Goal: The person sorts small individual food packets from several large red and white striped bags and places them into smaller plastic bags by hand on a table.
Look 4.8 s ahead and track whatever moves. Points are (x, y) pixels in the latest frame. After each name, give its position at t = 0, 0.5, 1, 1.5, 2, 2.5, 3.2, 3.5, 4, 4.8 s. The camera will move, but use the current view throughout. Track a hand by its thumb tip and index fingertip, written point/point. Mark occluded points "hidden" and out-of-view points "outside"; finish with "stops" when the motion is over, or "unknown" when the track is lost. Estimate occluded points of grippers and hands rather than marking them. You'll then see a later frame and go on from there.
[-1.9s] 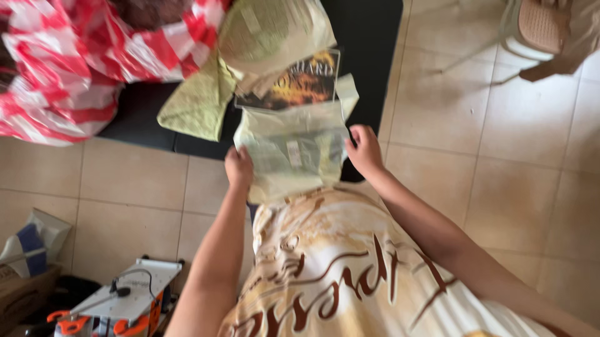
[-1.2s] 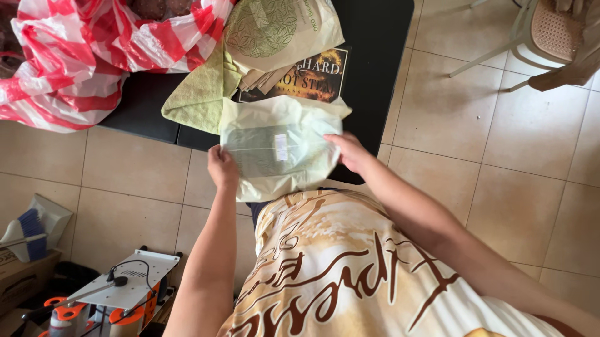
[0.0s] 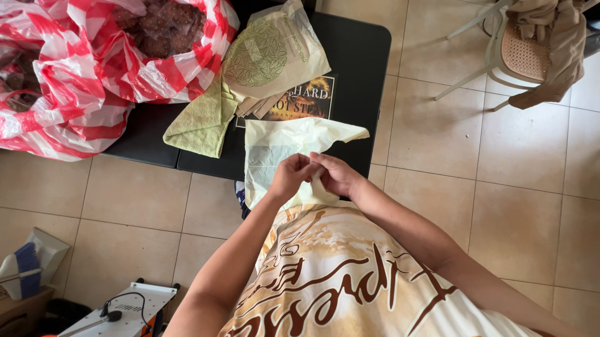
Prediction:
pale green plastic bag: (292, 157) (296, 154) (294, 143) (287, 150) (292, 147) (284, 151) (299, 132) (306, 142) (297, 145) (290, 142)
left hand: (315, 164)/(311, 166) (224, 144)/(235, 141) (249, 158)/(240, 137) (248, 182)/(240, 167) (272, 137)/(275, 118) (249, 138)/(227, 118) (286, 151)/(288, 140) (269, 152)/(271, 140) (255, 158)/(270, 133) (254, 157)/(257, 127)
right hand: (315, 154)/(307, 166) (359, 127)/(355, 133) (334, 142)/(345, 117) (335, 142)/(336, 115) (305, 133)/(298, 121) (320, 142)/(315, 132) (320, 152)/(318, 137) (355, 144)/(351, 143) (328, 160)/(332, 142) (329, 154)/(329, 117)

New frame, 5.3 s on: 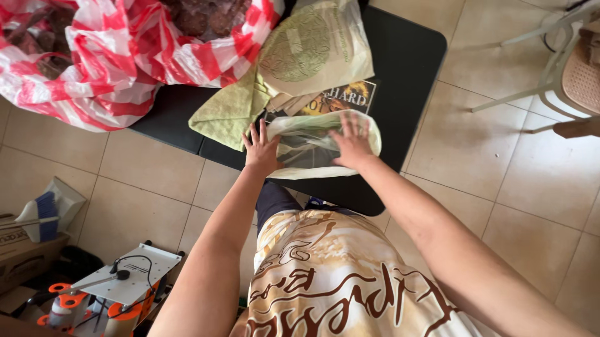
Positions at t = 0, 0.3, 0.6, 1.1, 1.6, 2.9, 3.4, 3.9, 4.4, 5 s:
pale green plastic bag: (317, 144) (307, 150) (284, 140) (276, 102) (287, 119) (290, 127) (293, 120) (261, 87) stops
left hand: (283, 166)/(278, 136) (270, 165)/(270, 146) (248, 155)/(254, 136) (260, 122)/(264, 103) (273, 129)/(274, 126) (275, 137)/(283, 127) (275, 148)/(281, 135) (276, 118)/(279, 104) (202, 100)/(205, 94) (229, 100)/(227, 86)
right hand: (333, 165)/(332, 132) (350, 162)/(357, 133) (342, 161)/(343, 131) (330, 132)/(341, 106) (330, 144)/(331, 147) (305, 155)/(296, 141) (311, 142)/(307, 128) (283, 82)/(281, 78) (253, 50)/(272, 41) (263, 65)/(265, 54)

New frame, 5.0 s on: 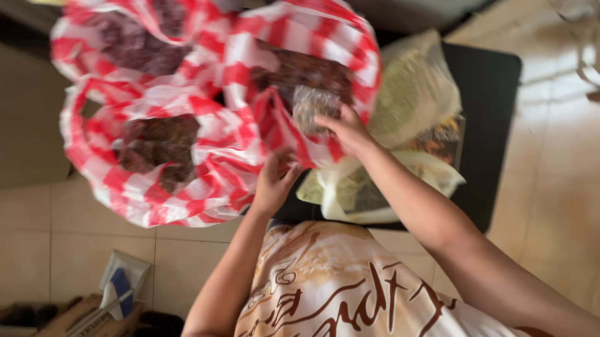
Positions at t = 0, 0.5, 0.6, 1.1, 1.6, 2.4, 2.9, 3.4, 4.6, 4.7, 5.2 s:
pale green plastic bag: (380, 189) (372, 178) (366, 178) (385, 171) (385, 171) (385, 171) (364, 173) (392, 179) stops
wrapped brown cookie packet: (316, 110) (364, 179) (368, 170) (382, 166) (399, 162) stops
wrapped brown cookie packet: hidden hidden hidden hidden hidden (299, 82) (367, 179) hidden hidden hidden hidden
wrapped brown cookie packet: hidden hidden hidden hidden hidden hidden hidden hidden (378, 187) (374, 180) (367, 164)
left hand: (299, 166)/(292, 151) (356, 176)/(350, 165) (358, 167)/(352, 160) (323, 130)/(327, 131) (297, 87)/(293, 88) (296, 90)/(292, 90) (346, 202)/(340, 181) (324, 109)/(327, 111) (323, 135)/(326, 135) (308, 118)/(311, 119) (300, 88)/(294, 87)
right hand: (318, 120)/(316, 107) (409, 180)/(417, 172) (402, 185)/(410, 175) (368, 174)/(369, 166) (346, 160)/(347, 150) (349, 157)/(354, 142) (369, 181)/(370, 173) (366, 180)/(371, 164) (378, 183)/(378, 180) (374, 178)/(375, 174) (371, 191)/(372, 182)

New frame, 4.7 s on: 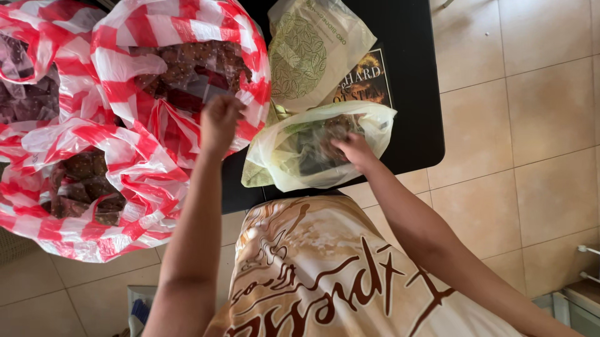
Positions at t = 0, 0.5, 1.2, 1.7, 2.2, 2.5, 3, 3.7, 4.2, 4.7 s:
wrapped brown cookie packet: (333, 144) (317, 131) hidden hidden hidden hidden hidden hidden hidden hidden
wrapped brown cookie packet: hidden hidden (263, 104) (319, 148) hidden hidden hidden hidden hidden hidden
wrapped brown cookie packet: hidden hidden hidden hidden hidden (237, 61) (294, 141) (316, 155) hidden hidden
left hand: (236, 105)/(239, 105) (235, 75)/(229, 76) (244, 105)/(246, 105) (291, 155)/(289, 150) (235, 75)/(232, 77) (248, 68)/(249, 73) (270, 135)/(275, 136) (284, 143)/(280, 131) (210, 77)/(216, 78) (261, 128)/(264, 129)
right hand: (333, 142)/(334, 138) (329, 157)/(329, 147) (298, 141)/(297, 123) (330, 154)/(335, 143) (309, 145)/(310, 132) (313, 149)/(312, 138) (310, 144)/(304, 134) (326, 151)/(324, 142) (313, 145)/(310, 135) (310, 128)/(304, 122)

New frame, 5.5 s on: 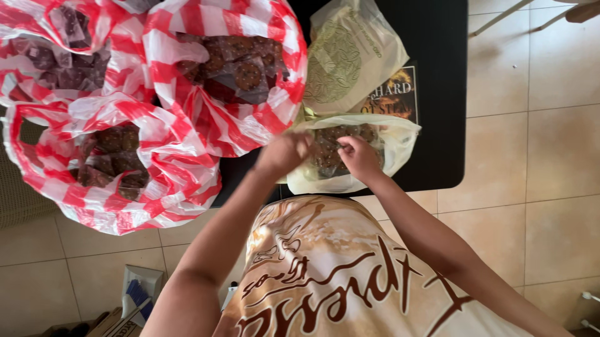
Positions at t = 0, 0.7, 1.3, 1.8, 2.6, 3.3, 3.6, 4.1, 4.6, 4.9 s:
pale green plastic bag: (349, 153) (349, 153) (355, 156) (352, 152) (357, 152) (354, 160) (355, 157) (361, 157) stops
wrapped brown cookie packet: (248, 75) (264, 65) (339, 159) (319, 149) hidden hidden hidden hidden hidden hidden
wrapped brown cookie packet: hidden hidden hidden hidden (231, 78) (338, 156) (317, 156) hidden hidden hidden
wrapped brown cookie packet: hidden hidden hidden hidden hidden hidden hidden hidden (249, 66) (323, 140)
left hand: (308, 148)/(303, 149) (267, 66)/(258, 64) (306, 156)/(301, 148) (291, 139)/(292, 132) (226, 69)/(228, 67) (301, 166)/(303, 157) (296, 168)/(299, 152) (244, 71)/(246, 73) (244, 70)/(249, 75) (302, 123)/(304, 130)
right hand: (339, 151)/(339, 141) (336, 149)/(338, 139) (346, 150)/(348, 144) (324, 140)/(330, 130) (338, 155)/(338, 145) (344, 156)/(351, 146) (323, 156)/(325, 143) (338, 149)/(337, 142) (348, 155)/(347, 146) (339, 143)/(342, 122)

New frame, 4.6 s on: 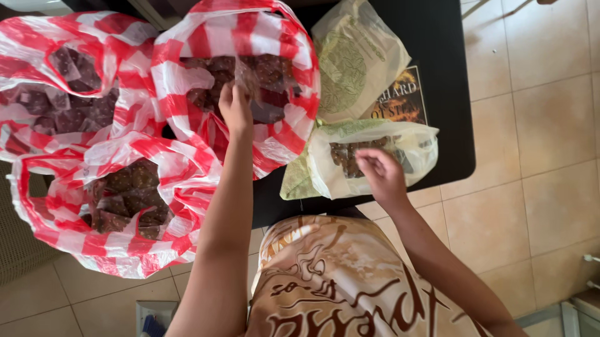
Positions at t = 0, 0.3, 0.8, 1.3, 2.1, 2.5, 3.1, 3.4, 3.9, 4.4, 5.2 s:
pale green plastic bag: (371, 158) (371, 158) (354, 166) (371, 165) (371, 165) (371, 165) (355, 168) (374, 171) (374, 171) (374, 171) (365, 174)
wrapped brown cookie packet: (246, 80) (334, 151) (349, 163) hidden hidden hidden hidden hidden hidden hidden hidden
wrapped brown cookie packet: hidden hidden hidden hidden (237, 71) (350, 139) (366, 164) hidden hidden hidden hidden
wrapped brown cookie packet: hidden hidden hidden hidden hidden hidden hidden (221, 93) (226, 89) (310, 128) (355, 165)
left hand: (241, 84)/(246, 88) (312, 137)/(314, 143) (329, 153)/(324, 145) (250, 90)/(251, 89) (236, 69)/(240, 72) (341, 147)/(333, 138) (304, 160)/(303, 154) (259, 112)/(256, 109) (255, 82)/(256, 84) (282, 121)/(283, 124) (329, 156)/(324, 145)
right hand: (360, 162)/(358, 153) (352, 153)/(351, 130) (373, 153)/(368, 152) (363, 157)/(361, 148) (363, 169)/(360, 159) (370, 148)/(364, 132) (376, 166)/(387, 146) (369, 171)/(371, 158) (353, 185)/(352, 172) (347, 156)/(348, 130) (368, 169)/(371, 154)

